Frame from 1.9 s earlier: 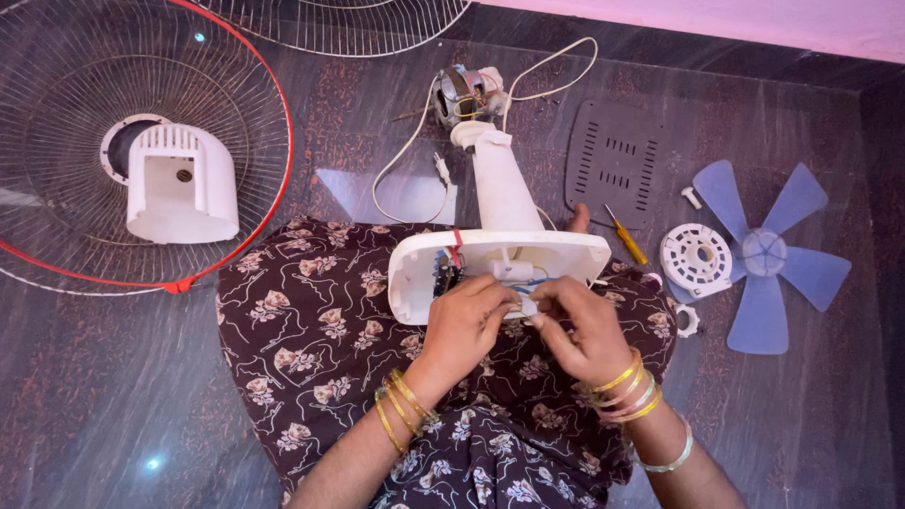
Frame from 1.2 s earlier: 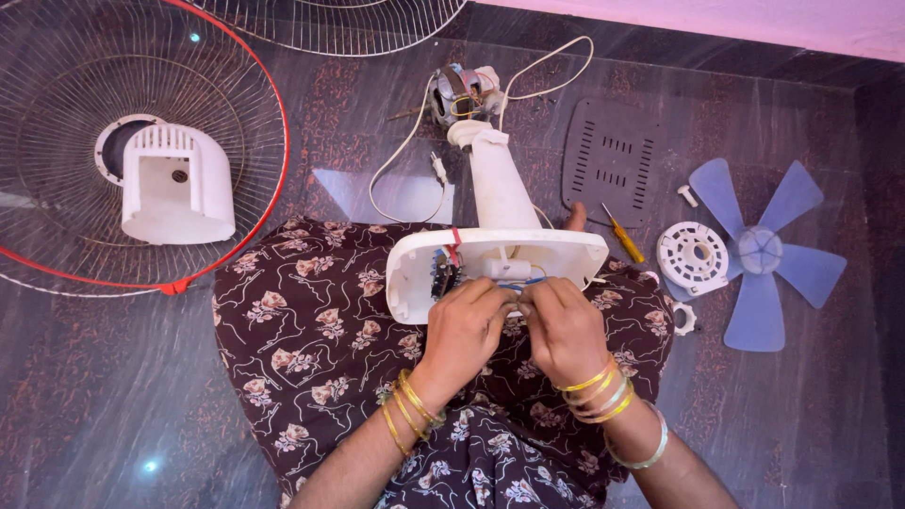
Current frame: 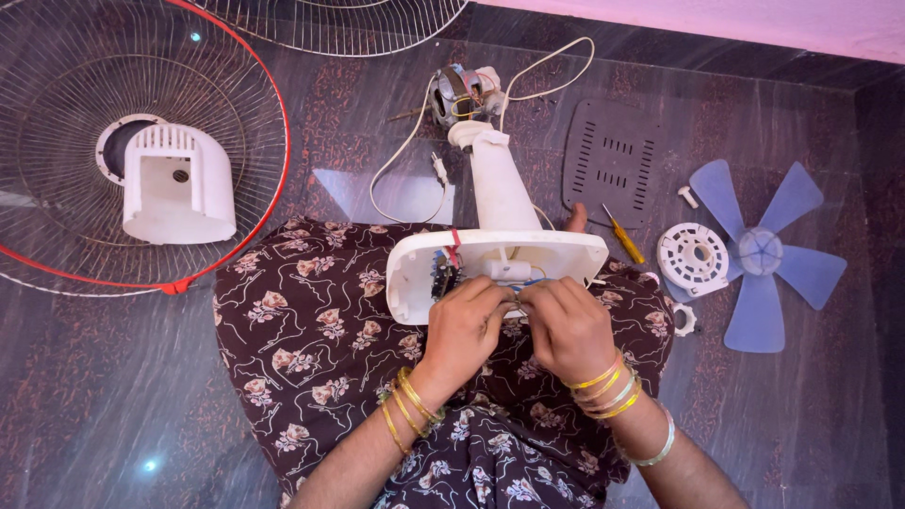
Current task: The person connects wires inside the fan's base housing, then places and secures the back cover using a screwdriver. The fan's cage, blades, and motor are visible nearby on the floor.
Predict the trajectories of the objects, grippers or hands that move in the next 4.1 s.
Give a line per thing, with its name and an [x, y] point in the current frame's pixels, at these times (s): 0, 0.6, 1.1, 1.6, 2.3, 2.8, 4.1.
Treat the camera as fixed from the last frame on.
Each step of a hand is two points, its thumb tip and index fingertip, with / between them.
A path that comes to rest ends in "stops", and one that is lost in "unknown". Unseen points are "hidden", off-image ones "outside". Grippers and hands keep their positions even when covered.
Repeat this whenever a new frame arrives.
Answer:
right hand: [532, 307]/[526, 297] [531, 311]/[522, 301] [531, 312]/[518, 302] [525, 312]/[530, 314] [532, 331]/[520, 314] [543, 318]/[536, 299] [529, 313]/[526, 302]

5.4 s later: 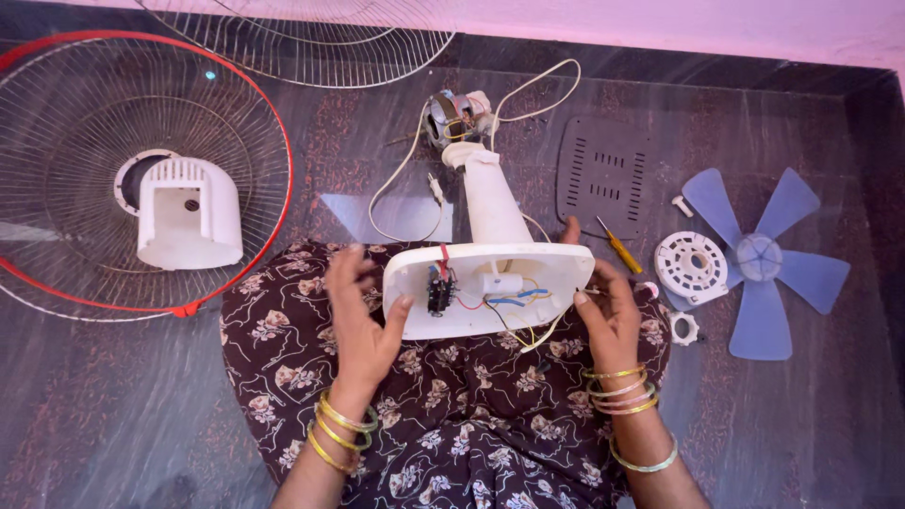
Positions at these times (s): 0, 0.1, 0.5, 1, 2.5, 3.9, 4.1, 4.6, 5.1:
white fan base with stand and motor: [488, 269] [488, 271] [489, 268] [499, 248] [496, 152] [505, 107] stops
thin electrical wires: [520, 332] [520, 332] [520, 332] [520, 332] [520, 332] [556, 159] [554, 160] [556, 166] [558, 171]
left hand: [410, 294]/[358, 248] [416, 301]/[372, 252] [398, 284]/[393, 258] [397, 255]/[398, 234] [477, 155]/[470, 109] [517, 184]/[526, 156] [517, 184]/[527, 155] [527, 187]/[529, 159] [530, 177]/[536, 156]
right hand: [578, 297]/[589, 263] [577, 293]/[585, 263] [573, 287]/[571, 263] [607, 252]/[595, 238] [634, 113]/[605, 120] [560, 173]/[562, 145] [556, 176]/[554, 148] [557, 179]/[554, 147] [562, 184]/[557, 153]

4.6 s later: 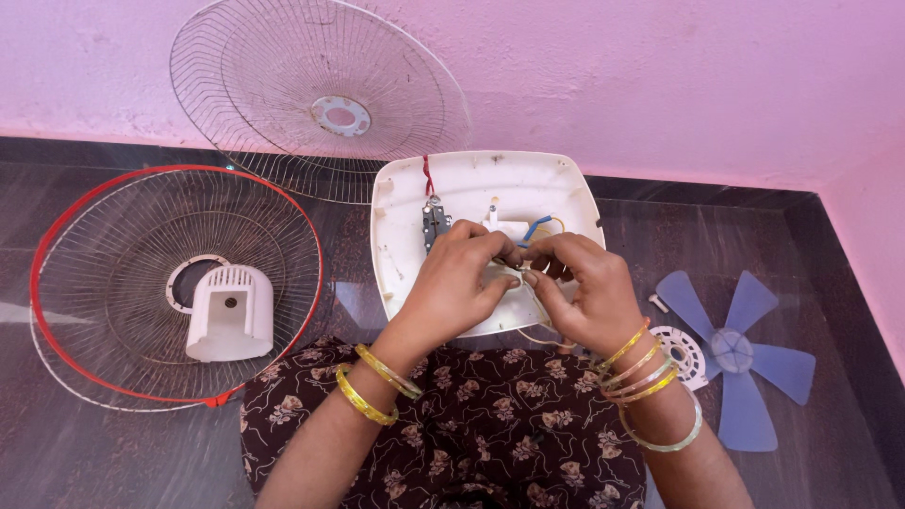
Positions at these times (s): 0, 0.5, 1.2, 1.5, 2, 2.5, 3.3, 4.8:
right hand: [532, 276]/[528, 253] [539, 280]/[532, 256] [539, 279]/[537, 268] [539, 278]/[537, 267] [539, 278]/[538, 267] [535, 278]/[540, 269] [536, 273]/[541, 260] [542, 267]/[539, 252]

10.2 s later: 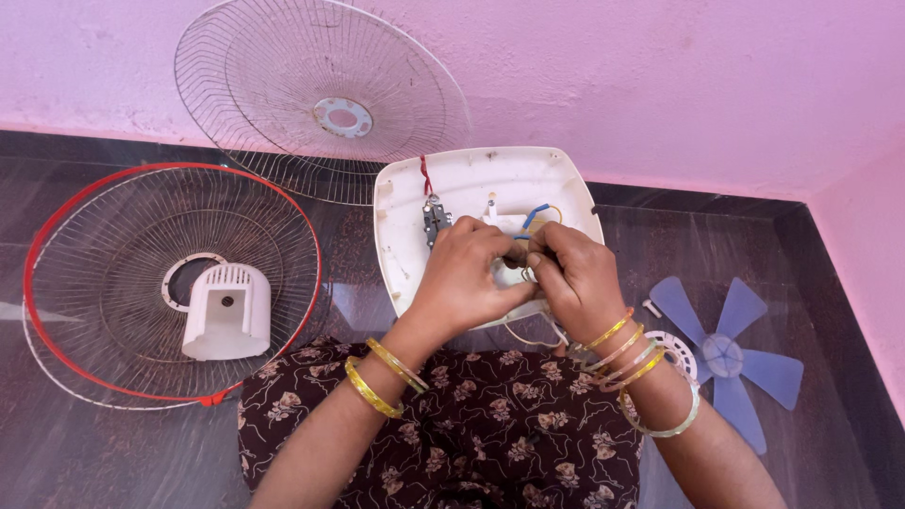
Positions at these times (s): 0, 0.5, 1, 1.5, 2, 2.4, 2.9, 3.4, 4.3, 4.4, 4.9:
thin electrical wires: [527, 271] [526, 262] [526, 264] [524, 268] [513, 275] [521, 270] [513, 276] [520, 273] [509, 277] [510, 277] [520, 269]
left hand: [529, 288]/[520, 263] [524, 270]/[518, 257] [521, 269]/[512, 258] [518, 269]/[513, 263] [513, 271]/[513, 265] stops
right hand: [533, 256]/[538, 252] [537, 254]/[542, 251] [543, 260]/[541, 251] [532, 264]/[537, 257] [528, 277]/[522, 262] [543, 258]/[539, 247] [542, 274]/[522, 261] [549, 262]/[537, 246] [531, 278]/[513, 260] [528, 276]/[514, 259] [542, 269]/[533, 250]

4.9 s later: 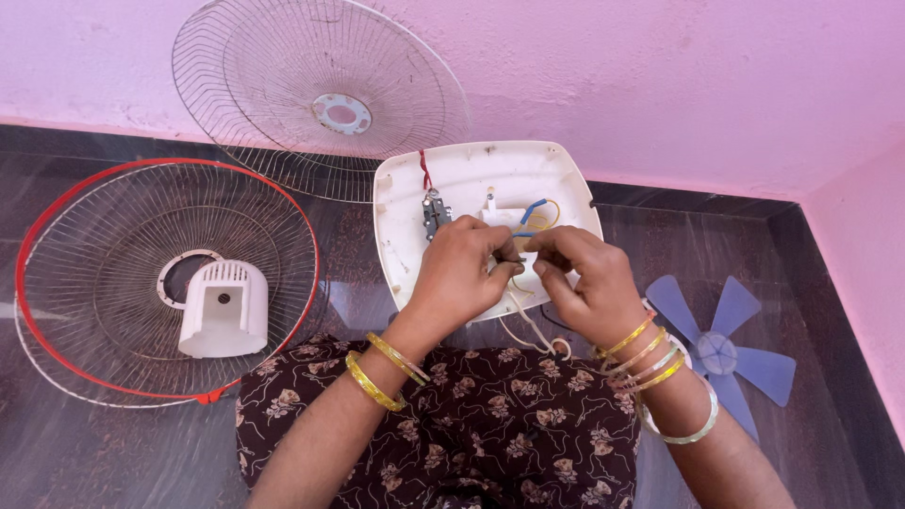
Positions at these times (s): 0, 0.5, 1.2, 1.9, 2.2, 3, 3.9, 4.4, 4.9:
right hand: [543, 266]/[535, 247] [537, 271]/[523, 259] [538, 267]/[533, 252] [544, 274]/[527, 260] [542, 271]/[528, 259] [529, 267]/[542, 264] [533, 262]/[538, 260] [534, 276]/[527, 267] [532, 270]/[534, 263]

